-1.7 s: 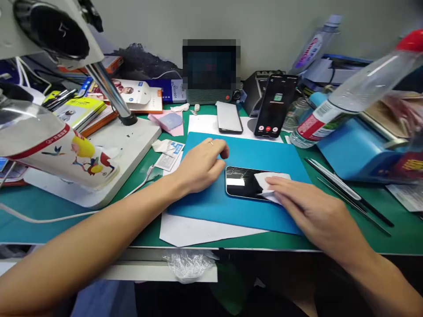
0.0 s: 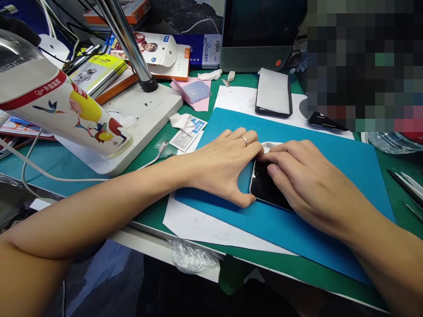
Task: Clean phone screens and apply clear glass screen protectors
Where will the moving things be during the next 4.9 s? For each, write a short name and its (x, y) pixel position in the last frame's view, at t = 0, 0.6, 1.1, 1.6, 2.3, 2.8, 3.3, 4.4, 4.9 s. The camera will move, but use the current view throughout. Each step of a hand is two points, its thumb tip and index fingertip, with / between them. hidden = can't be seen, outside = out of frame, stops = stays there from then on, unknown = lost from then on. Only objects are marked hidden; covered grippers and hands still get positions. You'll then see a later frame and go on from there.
clear glass screen protector with black rim: (268, 187) (269, 184) (268, 186) (268, 187) (273, 192) (279, 195) (281, 191) (373, 107) (323, 108)
left hand: (251, 195)/(256, 167) (253, 196)/(255, 167) (255, 197)/(255, 166) (256, 199)/(259, 166) (261, 203)/(259, 168) (261, 205)/(266, 169) (267, 213)/(272, 170) (275, 224)/(278, 179) (281, 141)/(248, 125)
right hand: (268, 168)/(256, 164) (269, 163)/(257, 162) (267, 163)/(256, 165) (267, 162)/(260, 167) (261, 162)/(266, 170) (278, 179)/(267, 170) (308, 184)/(271, 167) unknown

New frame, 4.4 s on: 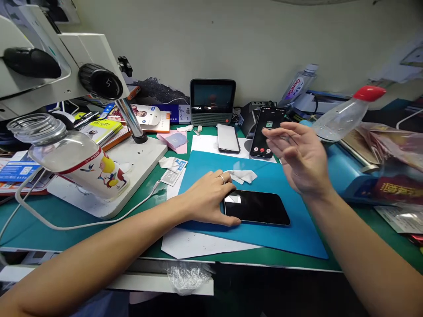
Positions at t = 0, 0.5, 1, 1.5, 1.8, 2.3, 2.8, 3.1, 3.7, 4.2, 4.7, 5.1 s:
white cleaning wipe: (243, 176) (243, 176) (243, 176) (236, 175) (264, 176) (264, 215) (230, 194) (244, 209) (246, 190) (237, 204) (270, 197) (226, 184)
clear glass screen protector with black rim: (259, 151) (245, 151) (240, 159) (224, 162) (228, 165) stops
left hand: (241, 224)/(237, 194) (230, 170)/(212, 163) (231, 182)/(226, 148) (219, 168)/(213, 143) (216, 172)/(213, 151) (227, 179)/(230, 162) (222, 179)/(235, 179) (229, 188)/(237, 188) (236, 183)/(240, 171) (232, 182)/(236, 178) (228, 173)/(233, 169) (221, 165)/(226, 165)
right hand: (285, 146)/(280, 125) (279, 138)/(270, 118) (268, 150)/(259, 127) (238, 172)/(239, 166) (272, 178)/(273, 181) (275, 250)/(268, 220) (202, 244)/(216, 197) (226, 273)/(237, 215) (218, 235)/(234, 189) (217, 262)/(229, 210) (258, 249)/(264, 198) (201, 229)/(216, 187)

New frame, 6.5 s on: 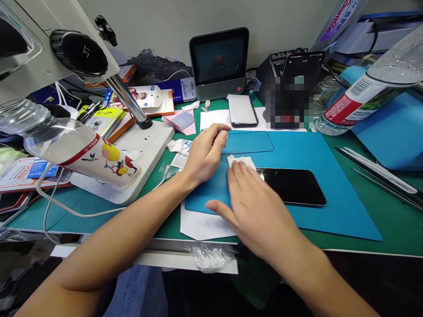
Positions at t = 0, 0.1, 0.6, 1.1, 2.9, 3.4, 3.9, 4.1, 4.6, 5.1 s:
white cleaning wipe: (241, 163) (241, 164) (233, 192) (243, 203) (282, 204) (263, 182) (327, 188) (295, 194) (279, 185) (302, 199)
left hand: (226, 132)/(234, 133) (227, 132)/(234, 134) (242, 149)/(245, 152) (235, 198)/(232, 200) (274, 213)/(264, 210) (290, 227)/(271, 176) (389, 263)/(332, 183) (336, 257)/(304, 190) (318, 234)/(288, 178) (327, 251)/(313, 195)
right hand: (204, 204)/(229, 167) (196, 204)/(225, 167) (210, 268)/(222, 208) (292, 280)/(282, 253) unknown

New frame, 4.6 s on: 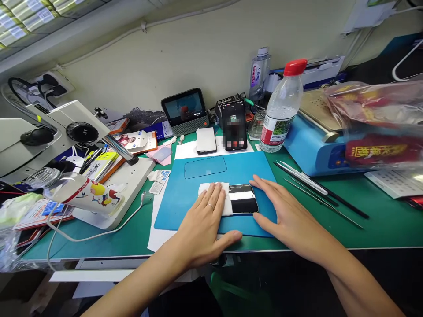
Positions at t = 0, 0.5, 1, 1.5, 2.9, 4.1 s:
white cleaning wipe: (219, 197) (232, 206) (257, 197) (206, 198) (250, 195) (224, 205)
left hand: (243, 234)/(228, 191) (248, 246)/(241, 202) (292, 237)/(263, 191) (231, 223)/(212, 188) (284, 229)/(252, 186) (253, 247)/(231, 202)
right hand: (255, 209)/(251, 179) (269, 202)/(253, 179) (272, 199)/(261, 171) (262, 196)/(253, 177) (265, 196)/(259, 172) (265, 195)/(258, 173)

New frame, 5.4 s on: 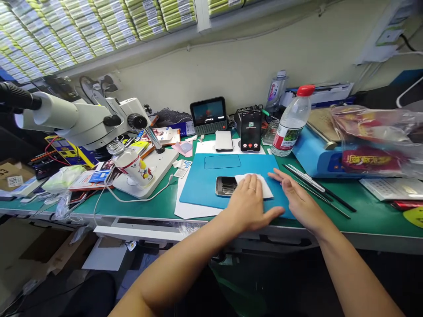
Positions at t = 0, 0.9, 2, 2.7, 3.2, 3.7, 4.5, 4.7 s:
white cleaning wipe: (258, 185) (251, 183) (219, 192) (261, 191) (202, 179) (197, 175) hidden hidden
clear glass screen protector with black rim: (222, 162) (222, 162) (222, 162) (222, 162) (224, 161) (220, 161) (238, 158) (228, 159)
left hand: (283, 211)/(258, 179) (275, 210)/(253, 180) (229, 211)/(225, 184) (259, 196)/(265, 193) (209, 161)/(204, 166) (201, 151)/(201, 157) (235, 163)/(231, 147) (239, 164)/(235, 145)
right hand: (282, 177)/(269, 168) (275, 183)/(270, 169) (263, 196)/(264, 174) (268, 187)/(266, 173) (261, 181)/(260, 164) (224, 165)/(220, 149) (239, 160)/(238, 137) (237, 166)/(235, 140)

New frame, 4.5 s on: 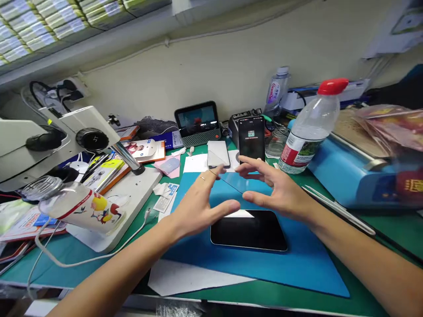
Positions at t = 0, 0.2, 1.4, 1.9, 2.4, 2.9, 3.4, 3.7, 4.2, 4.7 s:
clear glass screen protector with black rim: (237, 182) (225, 185) (260, 221) (254, 226) (250, 227) (249, 228) (247, 229) stops
left hand: (235, 199)/(227, 170) (241, 201)/(232, 168) (247, 248)/(247, 204) (222, 255)/(223, 202) (216, 247)/(216, 210) (215, 244)/(214, 212) (214, 242)/(217, 212) stops
right hand: (241, 194)/(235, 155) (238, 205)/(231, 161) (284, 248)/(272, 204) (286, 249)/(274, 204) (282, 249)/(265, 208) (281, 247)/(262, 205) (280, 251)/(262, 209) (280, 255)/(262, 209) (282, 255)/(265, 210) (283, 253)/(266, 210)

